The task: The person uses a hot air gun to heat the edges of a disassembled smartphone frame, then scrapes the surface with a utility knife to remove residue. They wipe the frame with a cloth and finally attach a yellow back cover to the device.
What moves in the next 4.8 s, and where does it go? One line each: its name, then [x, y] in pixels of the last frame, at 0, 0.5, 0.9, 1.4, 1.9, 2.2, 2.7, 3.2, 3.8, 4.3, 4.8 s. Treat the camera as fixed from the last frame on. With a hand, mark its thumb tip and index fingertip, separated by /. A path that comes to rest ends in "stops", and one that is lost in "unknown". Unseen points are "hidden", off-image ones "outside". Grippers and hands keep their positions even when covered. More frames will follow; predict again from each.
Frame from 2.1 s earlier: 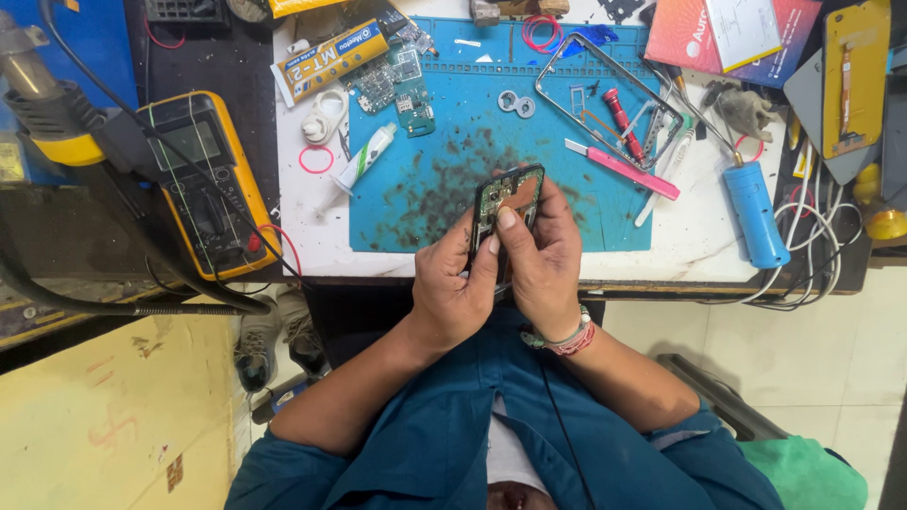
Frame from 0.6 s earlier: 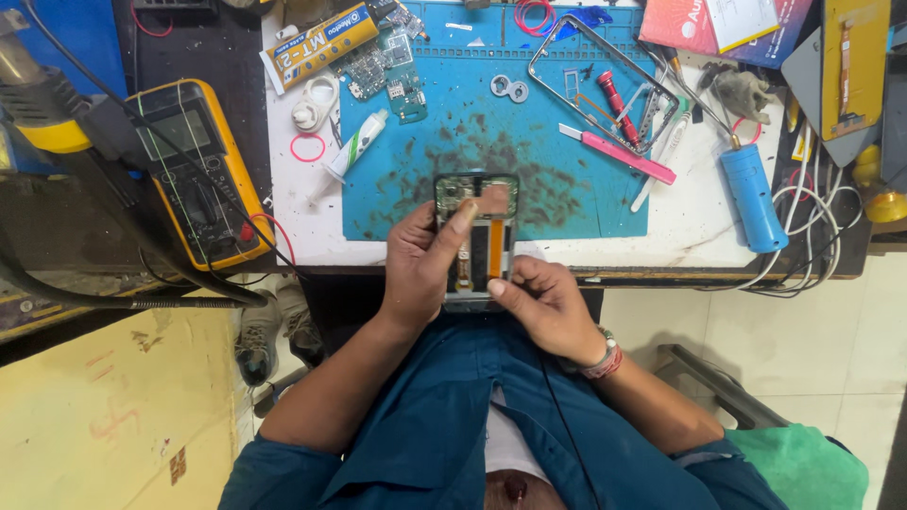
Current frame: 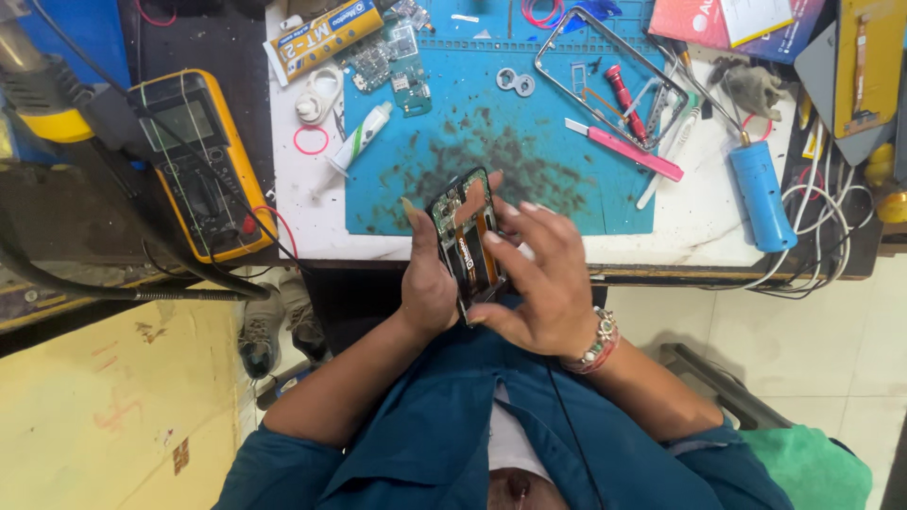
opened black smartphone: [469, 244] [466, 246] [447, 245] [466, 233] [461, 237] [466, 234] [467, 235] [467, 223] [458, 209] [457, 211] [479, 230]
silver phone battery with yellow edges: [755, 17] [755, 17] [759, 15] outside hidden hidden hidden [735, 202] [464, 222] [466, 230] [482, 251]
left hand: [409, 210]/[493, 181] [407, 208]/[481, 182] [377, 202]/[475, 179] [395, 180]/[498, 169] [389, 184]/[491, 170] [395, 182]/[499, 169] [395, 184]/[500, 168] [392, 182]/[486, 153] [388, 193]/[466, 141] [455, 203]/[468, 137] [500, 236]/[506, 168]
right hand: [469, 311]/[496, 235] [496, 257]/[511, 187] [734, 39]/[785, 4] outside [802, 216]/[826, 202] [778, 242]/[800, 224] [765, 252]/[791, 231] [666, 256]/[693, 215] [468, 273]/[483, 230] [516, 247]/[514, 221] [533, 244]/[550, 211]

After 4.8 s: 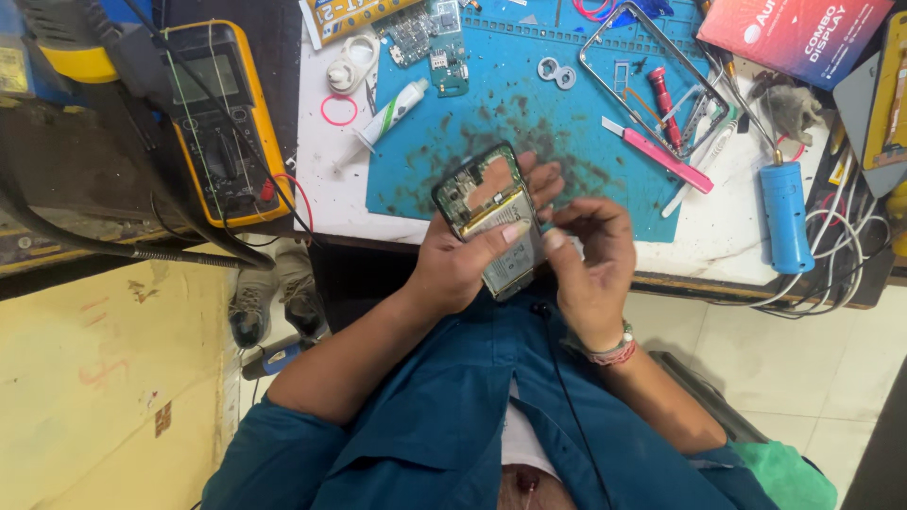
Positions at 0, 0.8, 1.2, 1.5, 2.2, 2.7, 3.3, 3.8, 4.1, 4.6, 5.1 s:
opened black smartphone: [493, 220] [507, 221] [502, 222] [504, 225] [512, 233] [501, 246] [544, 280] [533, 279] [511, 248] [503, 266] [508, 271]
silver phone battery with yellow edges: [506, 245] [507, 247] [504, 248] [507, 251] [511, 261] [512, 267] [559, 264] [548, 269] hidden hidden hidden
left hand: [516, 228]/[527, 154] [526, 249]/[538, 191] [526, 252]/[529, 183] [526, 249]/[528, 179] [530, 256]/[519, 188] [516, 266]/[527, 182] [519, 291]/[523, 260] [516, 279]/[515, 267] [516, 257]/[520, 229] [510, 248]/[519, 240] [514, 255]/[521, 254]
right hand: [546, 238]/[567, 204] [525, 218]/[552, 178] [533, 269]/[530, 215] [517, 336]/[526, 220] [484, 379]/[531, 227] [521, 316]/[544, 216] [588, 281]/[582, 263] [578, 278]/[570, 260] [537, 280]/[545, 253] [550, 273]/[537, 264] [541, 291]/[535, 280]

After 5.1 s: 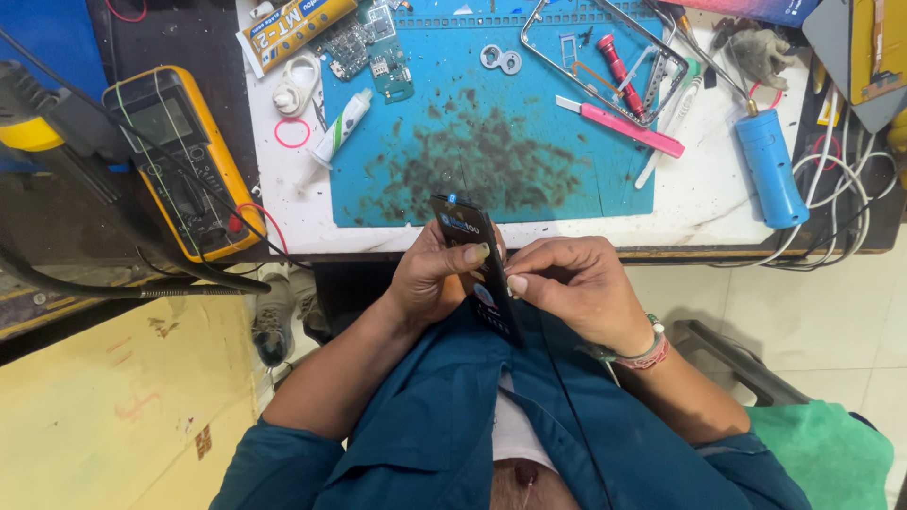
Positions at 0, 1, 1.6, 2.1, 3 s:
left hand: [479, 253]/[490, 251] [483, 251]/[492, 244] [479, 249]/[484, 235] stops

